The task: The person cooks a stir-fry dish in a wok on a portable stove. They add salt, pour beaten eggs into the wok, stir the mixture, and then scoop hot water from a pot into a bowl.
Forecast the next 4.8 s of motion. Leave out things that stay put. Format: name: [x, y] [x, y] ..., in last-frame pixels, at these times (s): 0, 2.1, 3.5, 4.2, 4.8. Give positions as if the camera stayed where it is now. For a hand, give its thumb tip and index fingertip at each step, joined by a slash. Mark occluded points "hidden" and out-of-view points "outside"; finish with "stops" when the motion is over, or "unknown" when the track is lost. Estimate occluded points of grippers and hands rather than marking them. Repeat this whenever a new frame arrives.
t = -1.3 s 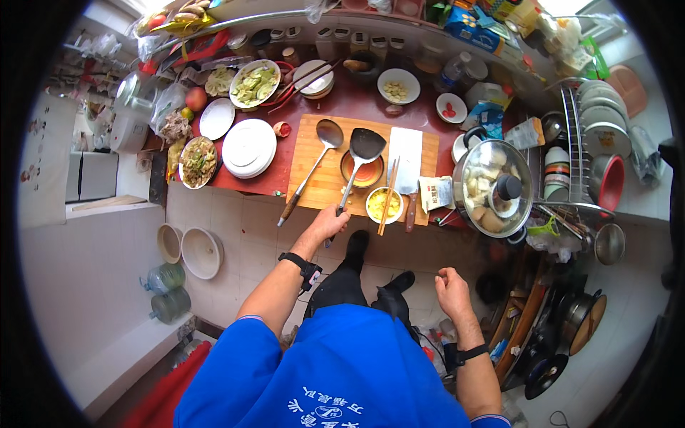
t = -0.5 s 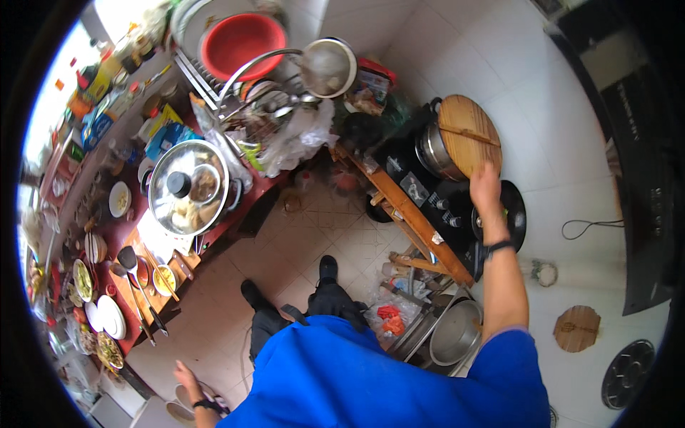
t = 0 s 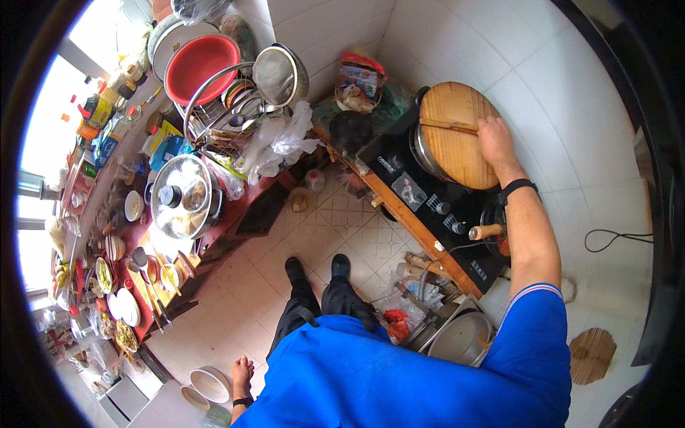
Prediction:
round wooden lid: [460, 134] [520, 224] [512, 231] stops
left hand: [243, 354]/[246, 357] [261, 329]/[263, 331] [194, 263]/[196, 258] [212, 328]/[215, 326] [193, 348]/[196, 347]
right hand: [484, 131]/[483, 127] [495, 197]/[497, 188] [245, 208]/[253, 210] [252, 218]/[260, 221] [243, 304]/[249, 301]

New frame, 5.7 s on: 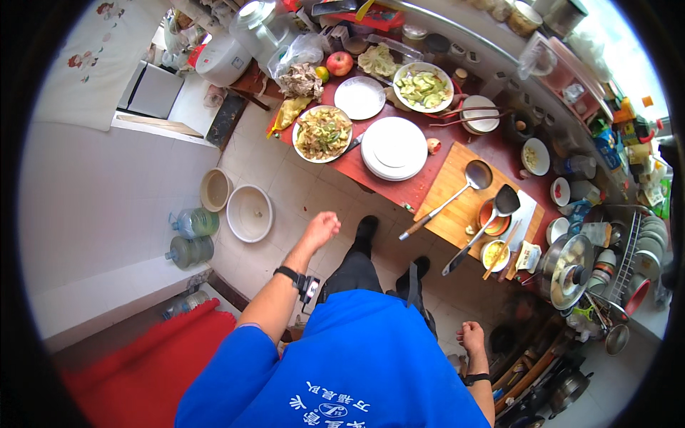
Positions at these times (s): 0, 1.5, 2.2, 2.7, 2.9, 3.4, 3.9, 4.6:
white plate of cabbage and meat stir-fry: [322, 134] [323, 134] [321, 134] [326, 145] [372, 153] [465, 173] stops
steel ladle with wooden handle: [451, 199] [451, 199] [452, 197] [456, 189] [473, 185] [513, 233] [517, 233] [531, 235]
left hand: [334, 218]/[335, 217] [310, 162]/[315, 163] [305, 162]/[312, 164] [298, 167]/[303, 172] [338, 171]/[342, 177] [435, 180]/[436, 189] [438, 178]/[438, 188] [428, 224]/[424, 231]
right hand: [464, 323]/[463, 325] [422, 293]/[427, 292] [404, 240]/[412, 246] [418, 226]/[416, 232] [429, 235]/[428, 245] [455, 283]/[454, 288] [459, 285]/[459, 290] [487, 270]/[483, 277]

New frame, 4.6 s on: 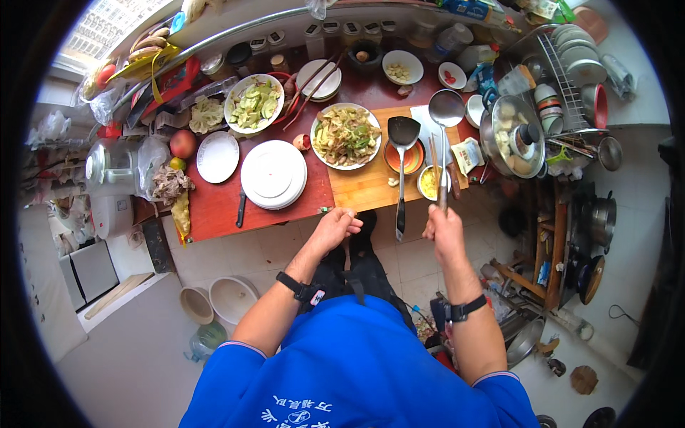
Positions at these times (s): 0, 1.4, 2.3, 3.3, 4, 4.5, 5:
left hand: [351, 211]/[354, 217] [343, 247]/[342, 248] [338, 254]/[337, 253] [480, 260]/[476, 254] [547, 228]/[544, 223] [567, 218]/[563, 205] [561, 201]/[555, 194]
right hand: [432, 207]/[434, 216] [457, 202]/[466, 199] [435, 304]/[440, 302] [475, 316]/[474, 317] [560, 218]/[557, 214] [525, 60]/[520, 61] [481, 75]/[483, 81]

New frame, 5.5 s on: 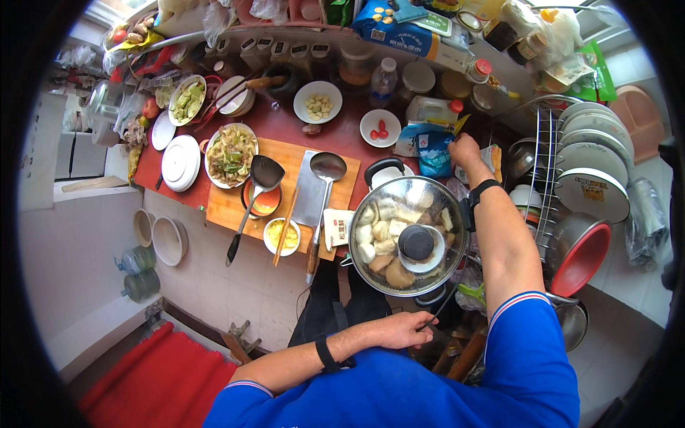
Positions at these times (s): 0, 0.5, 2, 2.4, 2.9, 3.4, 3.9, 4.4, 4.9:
round wooden lid: [481, 424] [481, 424] [481, 424] [484, 422] [488, 426] [533, 384] stops
blue salt bag: [433, 151] [439, 155] [430, 414] [442, 401] [452, 391] [455, 379] [461, 382] [450, 391] [449, 403]
left hand: [428, 338]/[435, 322] [434, 337]/[438, 320] [417, 422]/[426, 414] [438, 421]/[442, 414] [447, 412]/[449, 406] [450, 401]/[452, 396] [454, 404]/[456, 399] [441, 411]/[446, 406] [434, 416]/[452, 407]
right hand: [452, 144]/[456, 140] [454, 142]/[458, 138] outside [480, 427]/outside outside [530, 392]/[530, 391] [496, 411]/[501, 408] [443, 420]/[459, 414] [431, 424]/[464, 412]

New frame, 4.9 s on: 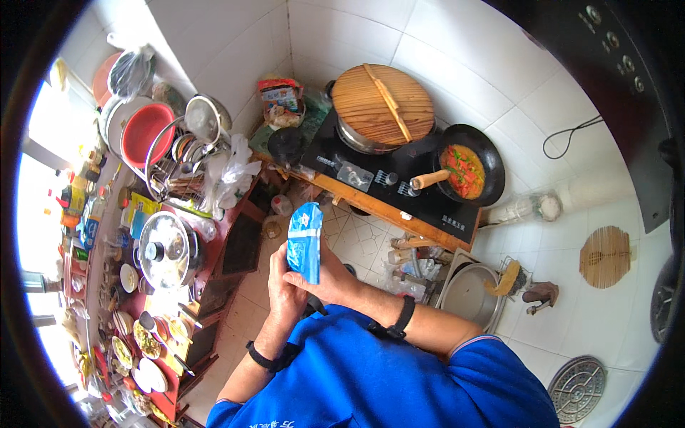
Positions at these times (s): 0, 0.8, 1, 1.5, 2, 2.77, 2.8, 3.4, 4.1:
blue salt bag: [305, 242] [314, 237] [330, 222] [336, 230] [328, 246] [314, 246] [315, 247] [313, 243] [325, 244]
left hand: [311, 265]/[293, 242] [290, 257]/[287, 241] [304, 242]/[297, 233] [249, 206]/[287, 191] [230, 207]/[288, 180] [227, 213]/[277, 186] [227, 213]/[276, 186] [229, 212]/[276, 182] [233, 214]/[283, 188]
right hand: [289, 276]/[301, 226] [313, 264]/[301, 249] [310, 246]/[306, 236] [332, 248]/[332, 238] [331, 264]/[337, 247] [323, 254]/[331, 242] [323, 253]/[330, 241] [327, 247]/[333, 237] [332, 251]/[341, 242]

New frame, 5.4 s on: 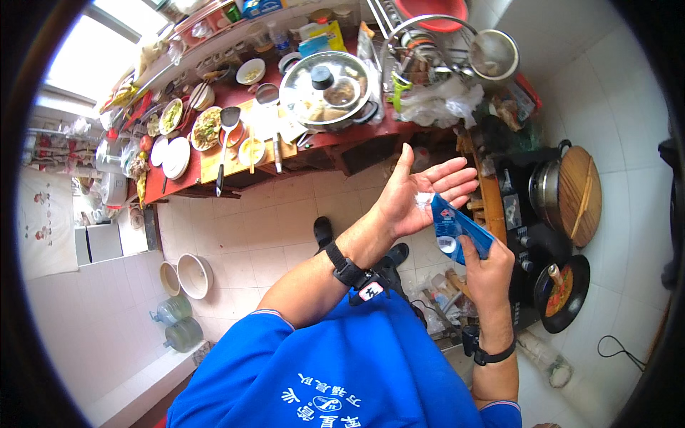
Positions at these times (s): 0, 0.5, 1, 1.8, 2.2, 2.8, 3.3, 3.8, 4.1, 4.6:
black spatula with steel handle: [225, 143] [225, 143] [225, 143] [225, 143] [225, 143] [225, 143] [238, 137] stops
blue salt bag: [458, 230] [330, 171] [283, 145] [283, 52] [284, 59] stops
left hand: [401, 141]/[462, 160] [241, 120]/[283, 109] [192, 133]/[212, 113] [172, 160]/[192, 133] [172, 177]/[189, 149] [155, 172]/[171, 151] [150, 187]/[167, 168] [176, 148]/[197, 132] [196, 139]/[225, 124] [192, 145]/[216, 123]
right hand: [464, 238]/[470, 239] [292, 177]/[308, 176] [248, 150]/[259, 138] [272, 56]/[277, 57] [278, 59]/[283, 56] [253, 159]/[258, 161] [234, 169]/[241, 178] [264, 72]/[271, 73] [292, 45]/[293, 50] [300, 48]/[301, 52]

